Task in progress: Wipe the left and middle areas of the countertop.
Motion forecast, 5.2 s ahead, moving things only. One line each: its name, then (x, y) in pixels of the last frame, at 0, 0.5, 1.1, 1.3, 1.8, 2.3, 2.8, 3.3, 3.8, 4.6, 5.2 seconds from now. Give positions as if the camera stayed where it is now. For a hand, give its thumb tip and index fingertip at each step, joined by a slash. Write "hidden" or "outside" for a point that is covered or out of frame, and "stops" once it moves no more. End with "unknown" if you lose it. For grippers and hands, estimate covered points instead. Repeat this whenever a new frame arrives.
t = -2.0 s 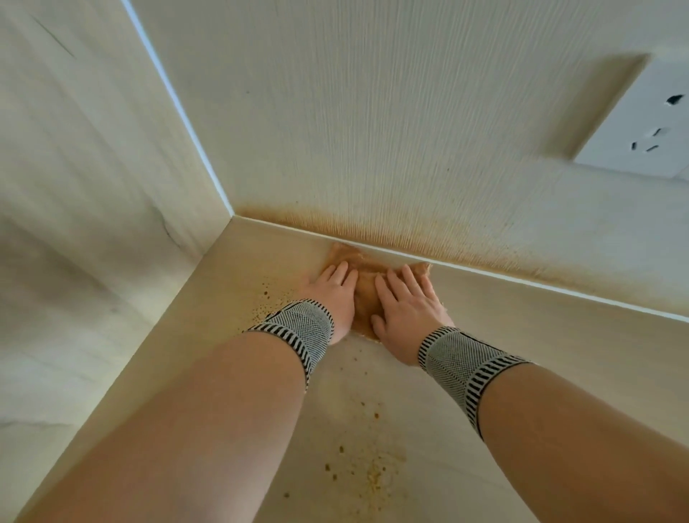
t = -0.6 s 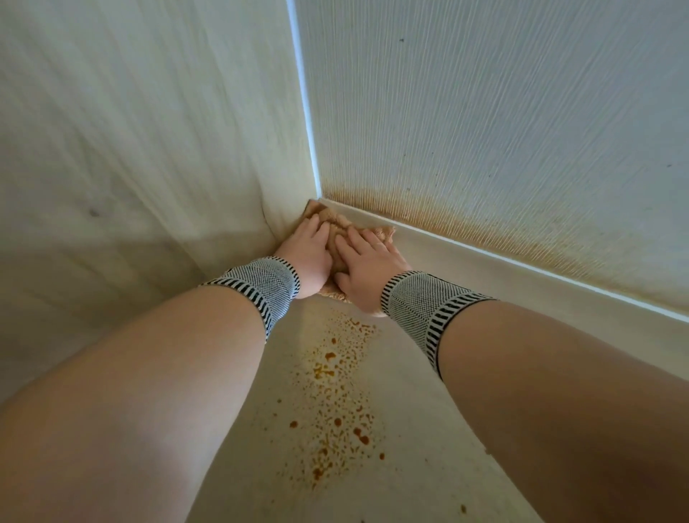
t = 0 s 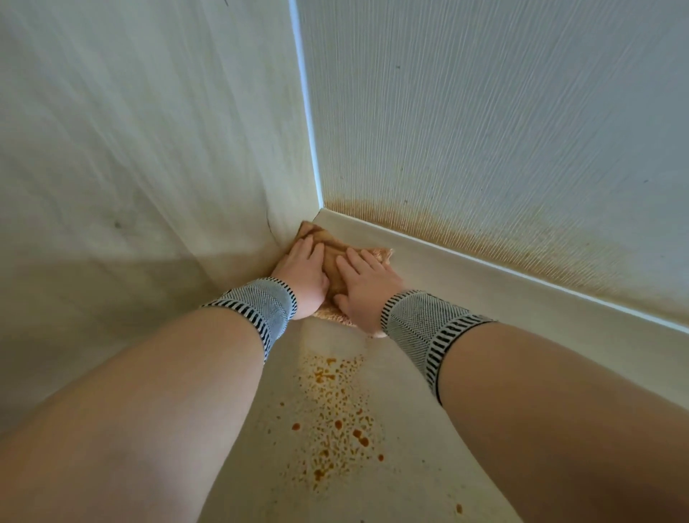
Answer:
orange-brown cleaning cloth: (333, 267) (334, 258) (295, 323) (306, 307) (332, 259) (397, 324) (488, 384) (540, 405) (520, 378) (638, 474) (687, 503)
left hand: (321, 267)/(316, 237) (323, 263)/(317, 232) (284, 325)/(277, 286) (293, 307)/(287, 268) (323, 267)/(317, 229) (382, 332)/(377, 284) (422, 369)/(425, 342) (442, 409)/(401, 336) (437, 405)/(400, 335) (436, 410)/(400, 353) (442, 460)/(419, 389)
right hand: (331, 289)/(337, 250) (333, 282)/(338, 245) (296, 350)/(299, 302) (307, 329)/(311, 285) (328, 284)/(335, 245) (399, 357)/(401, 306) (452, 405)/(452, 342) (497, 422)/(491, 371) (485, 364)/(498, 319) (623, 461)/(621, 403) (672, 505)/(649, 439)

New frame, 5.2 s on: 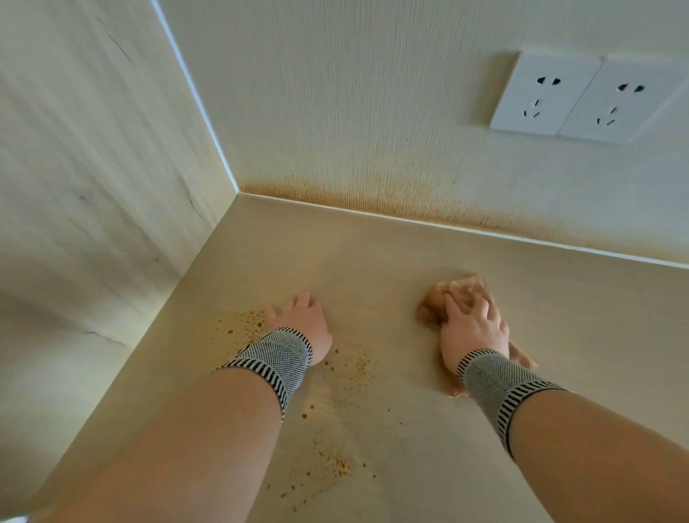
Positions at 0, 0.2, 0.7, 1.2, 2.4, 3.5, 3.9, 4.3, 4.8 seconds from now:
orange-brown cleaning cloth: (461, 318) (409, 321) (398, 325) (423, 333) (397, 360) (406, 402) (366, 403) (382, 406) (340, 423)
left hand: (327, 329)/(313, 294) (328, 340)/(316, 300) (320, 352)/(307, 308) (319, 379)/(305, 326) (319, 382)/(307, 326) (294, 421)/(294, 361) (287, 420)/(293, 362) (272, 434)/(275, 373) (250, 451)/(264, 388)
right hand: (450, 319)/(446, 292) (393, 334)/(381, 299) (380, 347)/(368, 308) (397, 347)/(396, 311) (380, 374)/(367, 336) (386, 412)/(391, 367) (353, 422)/(345, 371) (363, 418)/(365, 366) (330, 434)/(327, 385)

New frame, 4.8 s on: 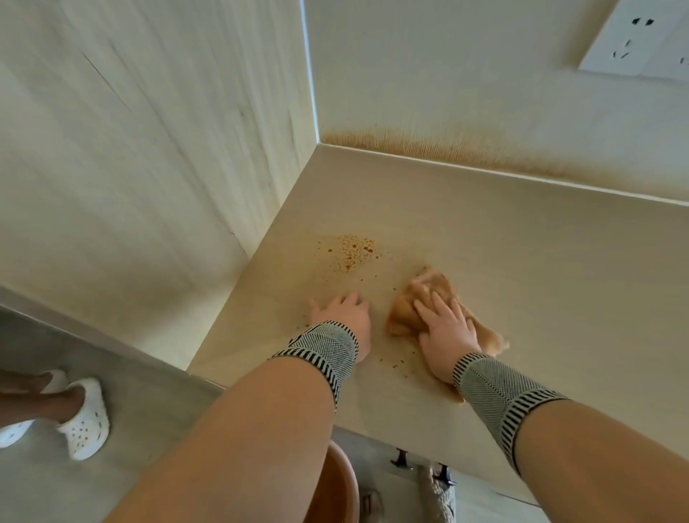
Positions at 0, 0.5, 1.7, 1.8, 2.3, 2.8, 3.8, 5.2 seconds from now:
orange-brown cleaning cloth: (435, 320) (436, 323) (499, 317) (453, 320) (447, 334) (391, 351) (400, 374) (398, 336)
left hand: (360, 338)/(365, 294) (358, 339)/(367, 294) (357, 339)/(363, 296) (359, 339)/(365, 295) (363, 340)/(367, 297) (306, 352)/(317, 303) (307, 358)/(315, 310) (323, 310)/(319, 288)
right hand: (428, 327)/(421, 292) (425, 327)/(418, 294) (467, 314)/(485, 287) (431, 325)/(433, 290) (442, 341)/(433, 304) (374, 352)/(381, 315) (370, 374)/(402, 338) (375, 333)/(390, 300)

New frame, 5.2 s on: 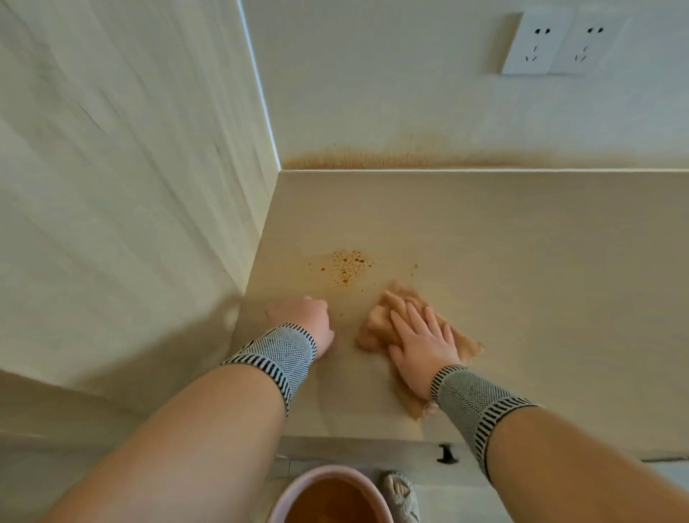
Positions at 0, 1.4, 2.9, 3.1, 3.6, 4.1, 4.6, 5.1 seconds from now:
orange-brown cleaning cloth: (412, 336) (375, 281) (327, 264) (318, 254) (303, 249) (296, 282) (285, 334) (303, 366)
left hand: (333, 329)/(321, 309) (335, 306)/(321, 270) (311, 279)/(305, 245) (304, 253)/(296, 240) (294, 258)/(288, 233) (288, 294)/(280, 265) (277, 350)/(268, 312) (304, 396)/(290, 344)
right hand: (391, 338)/(394, 304) (358, 290)/(352, 262) (333, 279)/(330, 253) (322, 267)/(319, 244) (307, 263)/(307, 238) (303, 299)/(299, 270) (291, 356)/(287, 318) (323, 379)/(312, 344)

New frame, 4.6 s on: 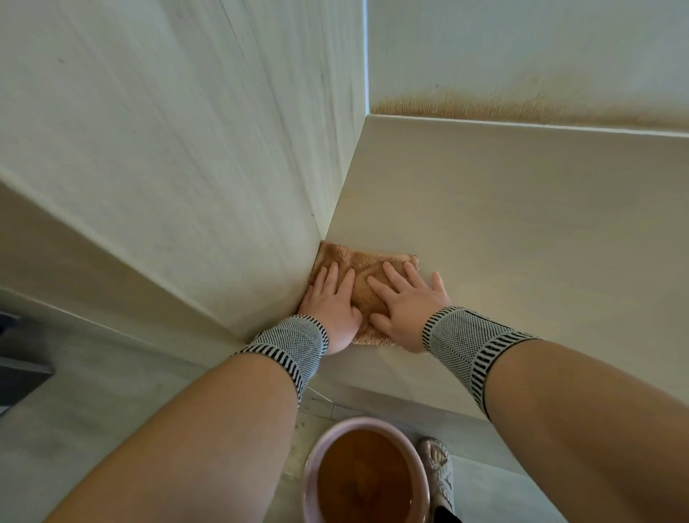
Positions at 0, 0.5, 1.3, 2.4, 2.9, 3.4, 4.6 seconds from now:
orange-brown cleaning cloth: (364, 289) (380, 324) (419, 225) (430, 329) (357, 345) (442, 366) (464, 351)
left hand: (354, 303)/(347, 264) (379, 354)/(368, 299) (415, 242)/(406, 210) (424, 354)/(416, 304) (344, 379)/(342, 316) (427, 400)/(428, 333) (383, 351)/(374, 304)
right hand: (369, 311)/(367, 273) (401, 340)/(391, 303) (432, 241)/(429, 214) (442, 358)/(442, 313) (372, 375)/(370, 329) (454, 401)/(456, 347) (434, 356)/(441, 314)

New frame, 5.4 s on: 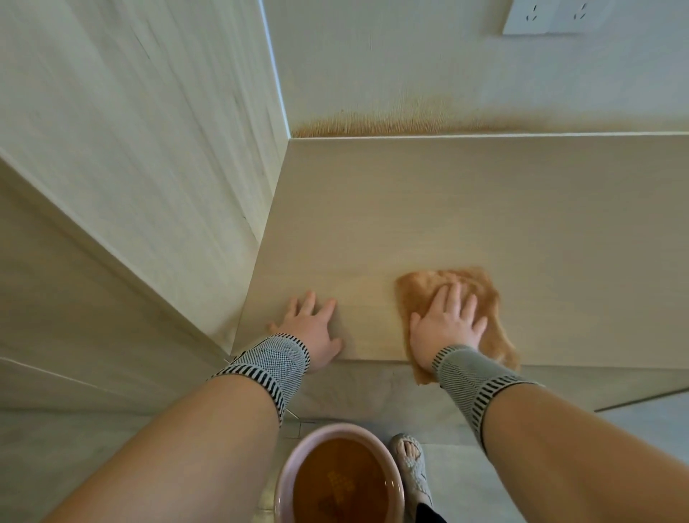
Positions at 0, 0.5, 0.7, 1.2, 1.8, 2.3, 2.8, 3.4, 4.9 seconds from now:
orange-brown cleaning cloth: (452, 316) (458, 320) (356, 327) (358, 323) (301, 320) (301, 287) (313, 215) (319, 164) (358, 205)
left hand: (341, 340)/(332, 295) (312, 339)/(309, 299) (302, 341)/(298, 302) (301, 342)/(298, 305) (314, 333)/(294, 298) (294, 308)/(292, 274) (309, 230)/(304, 203) (316, 176)/(309, 156) (354, 218)/(350, 196)
right hand: (417, 310)/(447, 283) (429, 316)/(446, 290) (342, 352)/(326, 304) (341, 340)/(327, 300) (350, 315)/(348, 309) (317, 304)/(314, 280) (328, 228)/(324, 208) (333, 172)/(329, 159) (376, 219)/(373, 199)

